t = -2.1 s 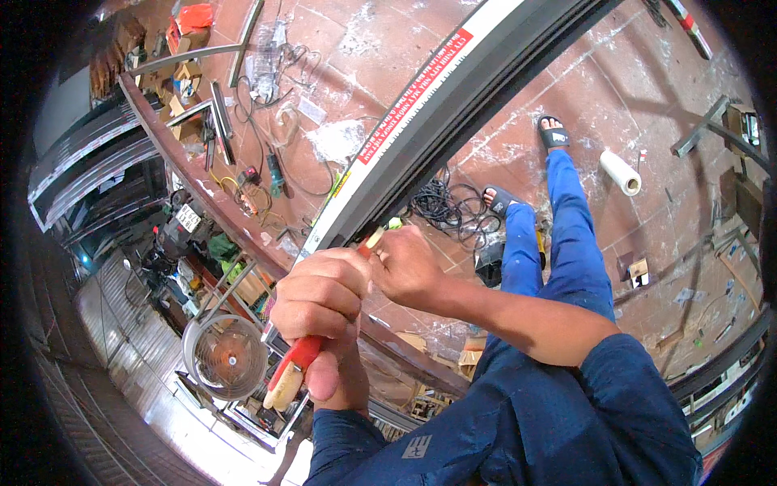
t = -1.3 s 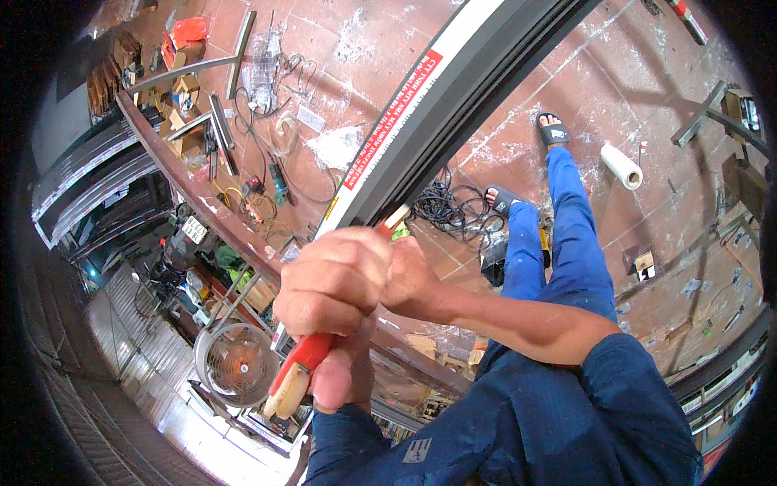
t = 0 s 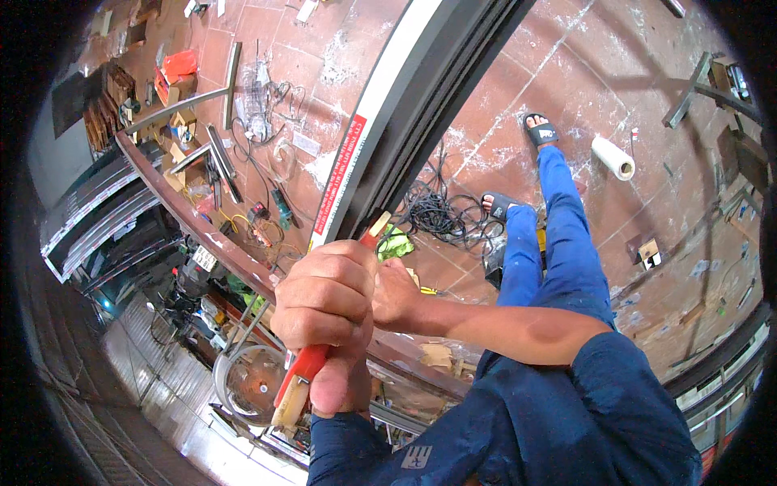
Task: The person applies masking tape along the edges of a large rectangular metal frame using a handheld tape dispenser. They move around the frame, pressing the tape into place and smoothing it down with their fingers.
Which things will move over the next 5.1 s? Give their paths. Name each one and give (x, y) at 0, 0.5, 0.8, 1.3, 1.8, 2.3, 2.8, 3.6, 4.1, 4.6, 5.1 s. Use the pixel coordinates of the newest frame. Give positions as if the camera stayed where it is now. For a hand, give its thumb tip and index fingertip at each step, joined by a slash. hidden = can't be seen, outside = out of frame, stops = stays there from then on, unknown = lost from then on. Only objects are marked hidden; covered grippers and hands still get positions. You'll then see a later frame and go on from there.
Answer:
red-handled roller tool with cream wheels: (311, 360) (311, 331) (317, 305) (356, 191) (373, 336) (396, 322) (423, 315) (422, 322) (426, 291) (478, 274) (465, 298)
long black rubber seal strip: (431, 213) (437, 214) (447, 218) (459, 254) (373, 293) (373, 297) (401, 257) (386, 307) (395, 270) (435, 227) (442, 216)
left hand: (327, 423)/(358, 329) (328, 417)/(370, 293) (326, 415)/(384, 280) (442, 214)/(418, 184) (378, 318)/(389, 318) (401, 310)/(411, 307) (431, 302)/(440, 302) (434, 313)/(441, 315) (442, 279)/(446, 281) (494, 264)/(490, 268) (483, 285)/(484, 292)
right hand: (345, 297)/(349, 294) (346, 312)/(351, 301) (337, 303)/(344, 290) (358, 297)/(358, 277) (367, 259)/(366, 256) (421, 167)/(415, 164) outside (374, 213)/(380, 213) outside unknown

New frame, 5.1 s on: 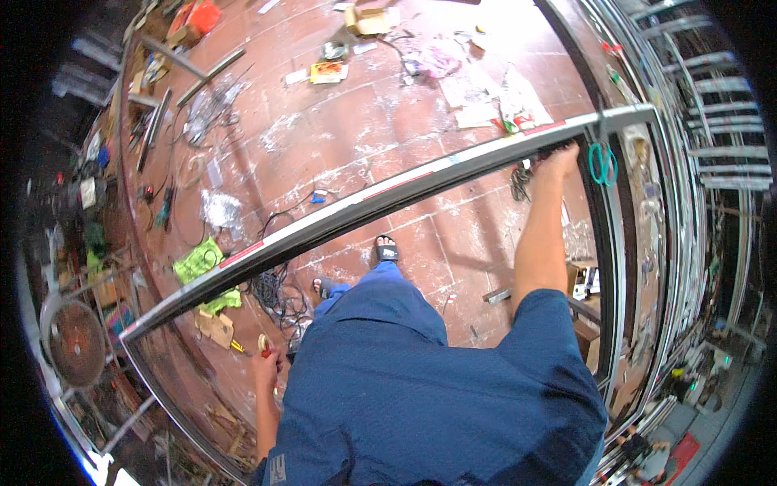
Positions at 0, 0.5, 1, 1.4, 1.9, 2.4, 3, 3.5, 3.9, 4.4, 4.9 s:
red-handled roller tool with cream wheels: (265, 349) (283, 338) (253, 332) (238, 314) (252, 309) (192, 303) stops
long black rubber seal strip: (272, 292) (258, 294) (221, 314) (233, 283) (245, 287) (213, 290) (217, 287) (214, 288) (211, 290) stops
left hand: (279, 346)/(278, 351) (291, 341)/(289, 345) (260, 333)/(259, 332) (242, 312)/(241, 304) (258, 310)/(261, 306) (196, 307)/(189, 304) (199, 307)/(193, 298) (198, 305)/(193, 298) stops
right hand: (578, 140)/(565, 130) (559, 139)/(550, 131) (352, 222)/(341, 222) (253, 265)/(254, 268) (240, 272)/(243, 275) (236, 274)/(238, 276) (240, 269)/(239, 270) (231, 278)/(231, 277) (225, 281)/(224, 280) (217, 284)/(217, 283) (215, 283)/(214, 281)

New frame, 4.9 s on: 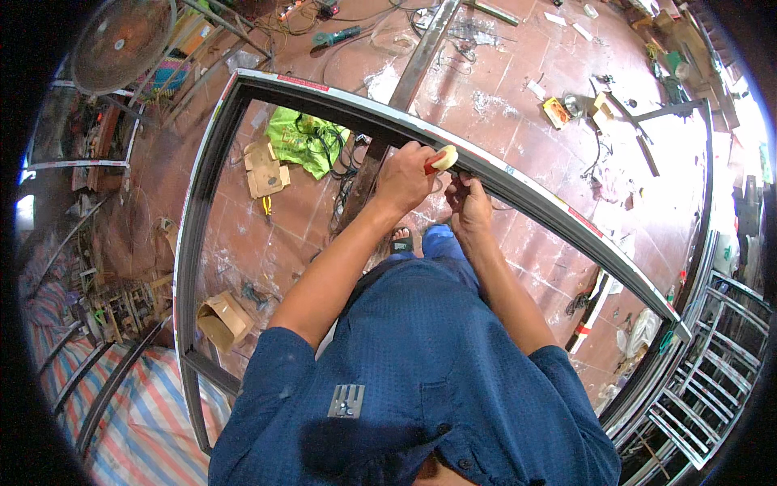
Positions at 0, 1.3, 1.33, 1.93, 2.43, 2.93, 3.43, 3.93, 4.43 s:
red-handled roller tool with cream wheels: (437, 162) (430, 161) (429, 162) (429, 155) (416, 151) (413, 149) (425, 152) stops
long black rubber seal strip: (454, 174) (446, 176) (445, 177) (442, 170) (435, 172) (442, 173) (454, 176) (463, 175) (463, 178)
left hand: (439, 168)/(435, 161) (431, 168)/(424, 162) (431, 169)/(424, 163) (429, 161)/(423, 156) (419, 162)/(412, 156) (418, 160)/(409, 156) (427, 163)/(418, 153) stops
right hand: (464, 176)/(461, 173) (460, 182)/(456, 179) (462, 185)/(458, 182) (454, 175)/(451, 171) (456, 180)/(452, 178) (467, 186)/(462, 183) (483, 193)/(480, 190) (493, 195)/(491, 192) (497, 197)/(495, 193)

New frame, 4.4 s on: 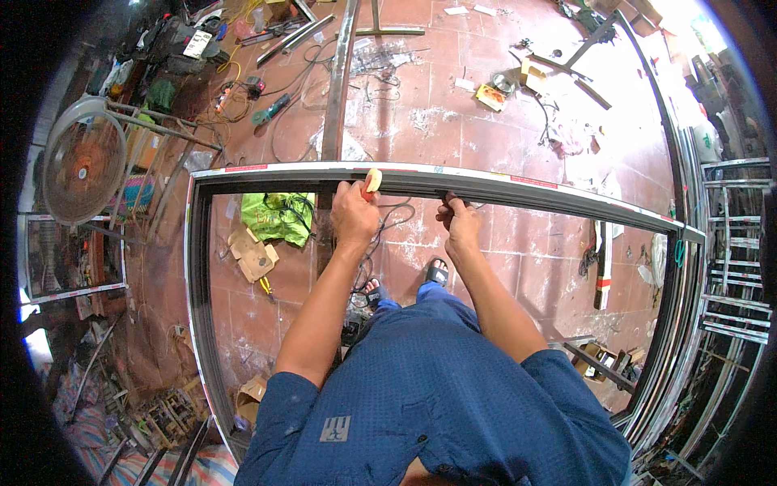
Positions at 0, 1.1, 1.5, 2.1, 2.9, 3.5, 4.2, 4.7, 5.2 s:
red-handled roller tool with cream wheels: (369, 186) (357, 189) (360, 188) (377, 188) (366, 188) (347, 188) (365, 177) stops
long black rubber seal strip: (413, 194) (457, 202) (393, 196) (389, 201) (408, 201) (367, 195) (398, 216) stops
left hand: (375, 193)/(367, 190) (366, 196)/(356, 192) (369, 195)/(360, 189) (381, 197)/(370, 192) (372, 196)/(366, 189) (364, 196)/(361, 189) (381, 182)/(382, 193) stops
right hand: (451, 198)/(448, 195) (583, 214)/(575, 214) (419, 199)/(411, 201) (395, 196)/(390, 193) (476, 200)/(473, 198) (369, 191)/(359, 202) (368, 193)/(359, 190) (367, 191)/(353, 198) (366, 194)/(352, 204)

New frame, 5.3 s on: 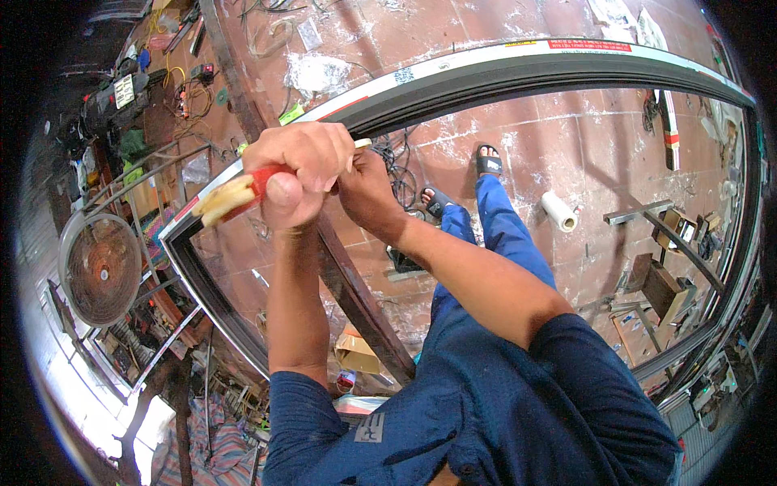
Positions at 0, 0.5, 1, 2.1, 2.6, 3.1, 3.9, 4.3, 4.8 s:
red-handled roller tool with cream wheels: (265, 180) (290, 172) (314, 151) (389, 97) (312, 171) (392, 116) (604, 120) (308, 207) (374, 168)
long black rubber seal strip: (398, 164) (398, 165) (403, 164) (413, 181) (396, 158) (416, 170) (387, 162) (350, 175) (372, 131)
left hand: (265, 192)/(313, 187) (305, 184)/(336, 182) (348, 167)/(360, 165) (445, 110)/(419, 126) (342, 192)/(355, 180) (449, 125)/(431, 139) (644, 152)/(598, 130) (335, 194)/(322, 176) (370, 165)/(345, 140)
right hand: (331, 151)/(322, 171) (326, 153)/(323, 159) (320, 158)/(318, 158) (315, 179)/(319, 157) (321, 170)/(318, 168) (310, 177)/(312, 150) (318, 165)/(320, 174) (339, 151)/(337, 147) (398, 123)/(392, 121)

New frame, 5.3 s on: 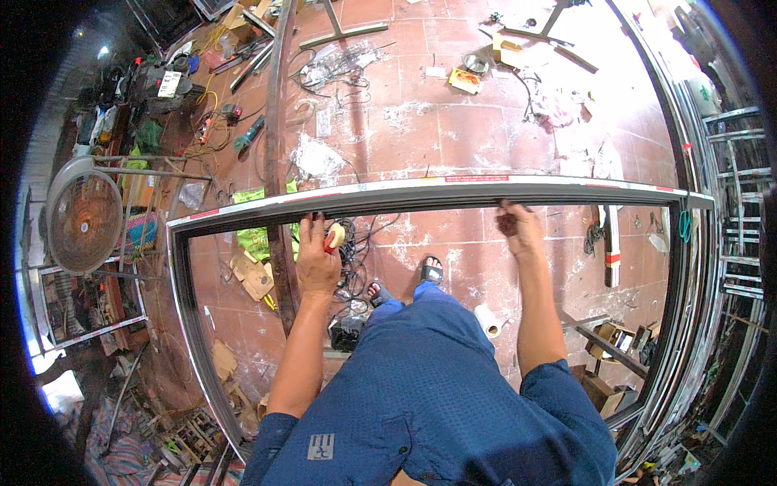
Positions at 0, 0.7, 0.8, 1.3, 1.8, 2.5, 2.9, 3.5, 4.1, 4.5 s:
red-handled roller tool with cream wheels: (331, 239) (344, 226) (341, 230) (314, 267) (292, 300) (293, 301) (314, 280) (360, 237) (357, 249) (352, 249)
long black rubber seal strip: (401, 210) (398, 201) (382, 200) (322, 220) (317, 240) (318, 238) (288, 258) (332, 224) (335, 274) (244, 273)
left hand: (329, 239)/(320, 214) (352, 224)/(340, 216) (359, 220)/(342, 211) (321, 274)/(317, 271) (298, 293)/(302, 287) (296, 297)/(302, 292) (305, 286)/(319, 269) (368, 238)/(340, 234) (368, 328)/(375, 333) (189, 325)/(189, 328)
right hand: (506, 205)/(503, 203) (458, 189)/(443, 196) (416, 190)/(403, 195) (359, 186)/(351, 190) (357, 189)/(349, 195) (357, 190)/(352, 193) (329, 285)/(328, 259) (364, 238)/(357, 225) (368, 247)/(362, 233) (368, 248)/(359, 232)

